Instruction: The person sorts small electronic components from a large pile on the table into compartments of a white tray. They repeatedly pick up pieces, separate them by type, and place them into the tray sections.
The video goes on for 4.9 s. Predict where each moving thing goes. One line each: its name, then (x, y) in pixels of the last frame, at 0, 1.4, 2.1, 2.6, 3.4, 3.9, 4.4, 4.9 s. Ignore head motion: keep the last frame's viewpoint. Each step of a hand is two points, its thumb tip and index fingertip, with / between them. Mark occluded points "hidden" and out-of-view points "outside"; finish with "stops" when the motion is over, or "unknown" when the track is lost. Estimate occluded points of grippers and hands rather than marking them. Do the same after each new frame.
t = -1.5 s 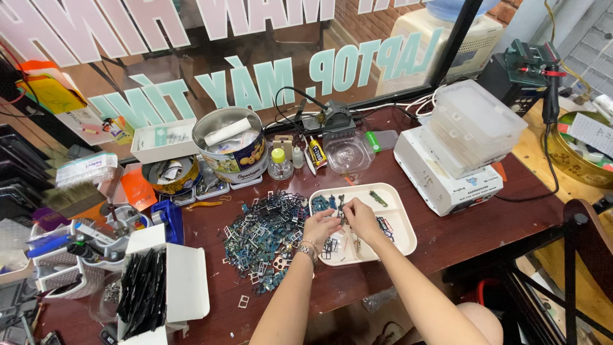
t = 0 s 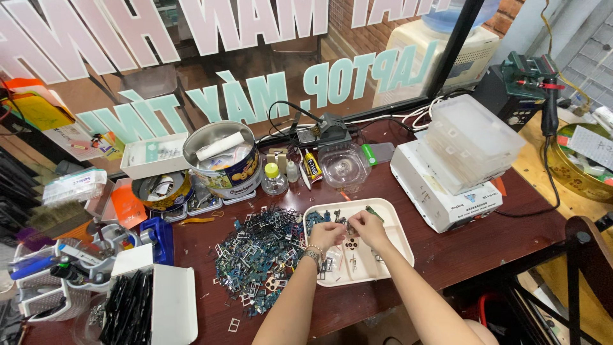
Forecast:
dark SIM tray: (347, 225) (370, 237) hidden hidden hidden hidden hidden hidden
left hand: (344, 227)/(345, 228) (364, 246)/(368, 235) (285, 239)/(290, 236) (249, 278)/(239, 279) (264, 270)/(259, 267) (273, 267)/(266, 269) (280, 251)/(283, 249) (303, 245)/(308, 233)
right hand: (351, 220)/(352, 223) (376, 235)/(371, 230) (301, 235)/(299, 232) (267, 266)/(264, 262) (282, 252)/(285, 251) (288, 251)/(289, 251) (286, 251)/(288, 248) (321, 228)/(324, 224)

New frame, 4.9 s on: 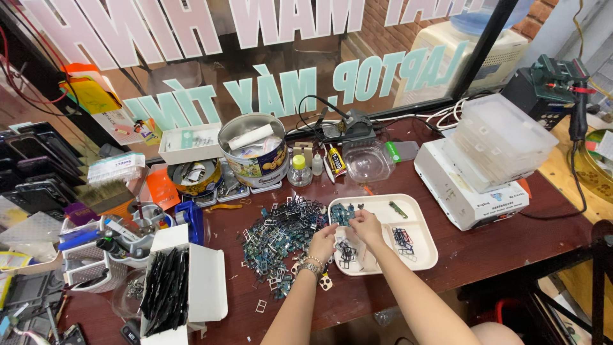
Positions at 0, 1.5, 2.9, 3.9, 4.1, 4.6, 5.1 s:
dark SIM tray: hidden hidden hidden (375, 238) (395, 235) hidden hidden
left hand: (331, 237)/(336, 226) (285, 265)/(286, 261) (290, 273)/(284, 270) (369, 238)/(370, 236) (389, 243)/(391, 235) (332, 231)/(336, 230) (304, 274)/(291, 262)
right hand: (350, 222)/(352, 218) (303, 263)/(303, 255) (303, 250)/(302, 251) (381, 230)/(379, 228) (402, 233)/(400, 229) (343, 232)/(340, 227) (316, 250)/(315, 248)

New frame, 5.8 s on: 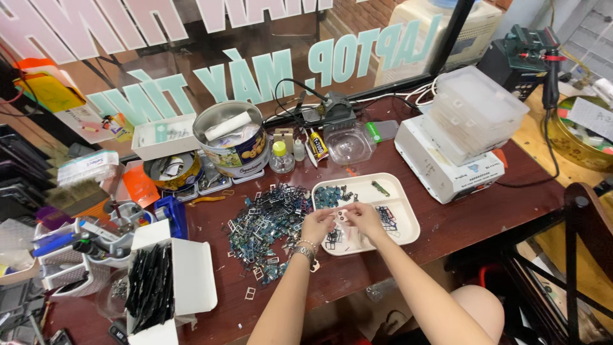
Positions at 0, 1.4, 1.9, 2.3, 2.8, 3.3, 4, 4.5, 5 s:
dark teal square circuit board: hidden hidden hidden hidden hidden hidden (310, 224) (350, 213) (361, 221)
silver SIM tray: hidden hidden hidden hidden (305, 228) (328, 226) hidden hidden hidden
left hand: (332, 217)/(334, 211) (302, 255)/(295, 251) (290, 252)/(285, 249) (285, 245)/(284, 244) (299, 242)/(298, 239) (303, 256)/(300, 244) (306, 225)/(303, 221) (343, 216)/(343, 212) (348, 219)/(351, 214)
right hand: (347, 213)/(343, 210) (312, 253)/(308, 241) (309, 249)/(309, 242) (301, 257)/(302, 247) (307, 226)/(310, 220) (333, 225)/(332, 221) (318, 223)/(314, 220) (357, 217)/(352, 209) (371, 217)/(368, 210)

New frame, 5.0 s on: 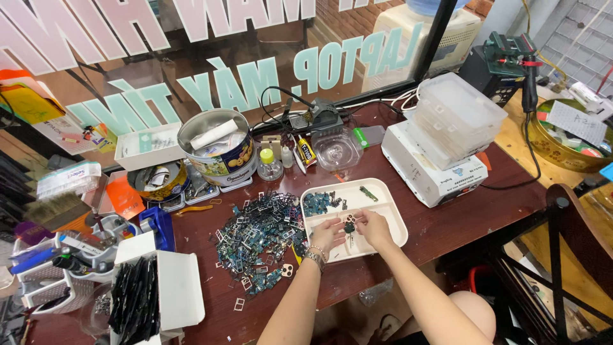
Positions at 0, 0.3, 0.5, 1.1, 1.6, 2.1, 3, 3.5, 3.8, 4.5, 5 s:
left hand: (337, 226)/(340, 220) (318, 226)/(323, 219) (302, 223)/(306, 218) (255, 238)/(253, 234) (259, 227)/(261, 223) (258, 225)/(259, 222) (273, 230)/(269, 220) (264, 231)/(266, 227) (273, 227)/(271, 226) (271, 223)/(271, 217) (268, 220)/(270, 217)
right hand: (359, 223)/(356, 217) (348, 215)/(346, 212) (328, 215)/(325, 213) (294, 231)/(289, 228) (294, 234)/(291, 229) (285, 231)/(282, 227) (291, 222)/(290, 219) (295, 223)/(296, 220) (295, 222)/(295, 221) (290, 215)/(290, 212) (289, 218)/(288, 214)

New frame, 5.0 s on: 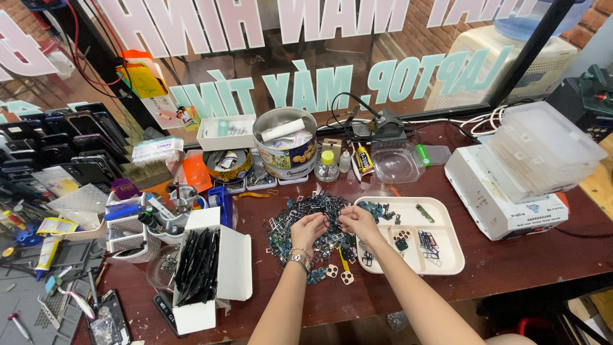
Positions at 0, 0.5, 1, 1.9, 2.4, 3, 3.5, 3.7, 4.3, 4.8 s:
black SIM tray: (333, 219) (335, 222) (346, 224) (426, 239) hidden hidden hidden hidden hidden hidden
small dark phone part: hidden hidden hidden hidden hidden hidden hidden (325, 224) (344, 214) (393, 219)
left hand: (321, 216)/(322, 213) (326, 217)/(326, 215) (337, 220)/(338, 218) (408, 242)/(412, 236) (380, 226)/(384, 222) (316, 234)/(315, 223) (322, 230)/(318, 223) (322, 223)/(319, 221) (339, 215)/(338, 212) (374, 221)/(373, 219)
right hand: (341, 217)/(340, 214) (344, 219)/(343, 217) (351, 222)/(349, 220) (435, 241)/(435, 236) (388, 223)/(386, 219) (344, 229)/(341, 227) (341, 229)/(338, 226) (333, 228)/(330, 222) (351, 210)/(349, 212) (397, 218)/(399, 216)

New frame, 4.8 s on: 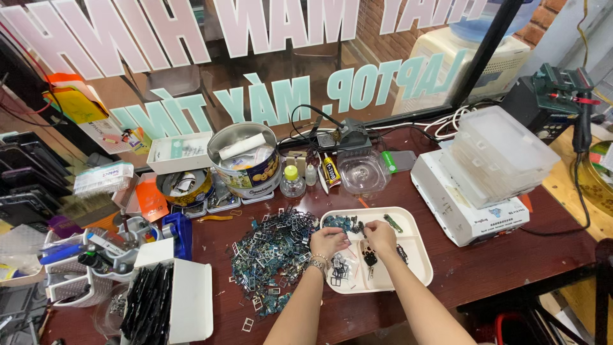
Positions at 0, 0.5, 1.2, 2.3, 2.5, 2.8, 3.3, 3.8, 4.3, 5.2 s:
blue SIM tray: hidden hidden hidden (287, 251) (290, 249) (295, 246) (306, 247) (325, 249) hidden hidden
left hand: (343, 233)/(342, 231) (317, 230)/(317, 231) (259, 272)/(249, 272) (280, 245)/(279, 243) (279, 243)/(280, 242) (282, 244)/(283, 238) (294, 242)/(295, 240) (296, 247)/(297, 245) (315, 258)/(311, 252) (317, 236)/(318, 234)
right hand: (366, 228)/(368, 226) (328, 237)/(325, 233) (301, 245)/(299, 242) (293, 247)/(291, 244) (296, 247)/(294, 244) (301, 244)/(300, 241) (312, 243)/(310, 241) (325, 243)/(325, 240) (331, 247)/(329, 244) (323, 231)/(323, 230)

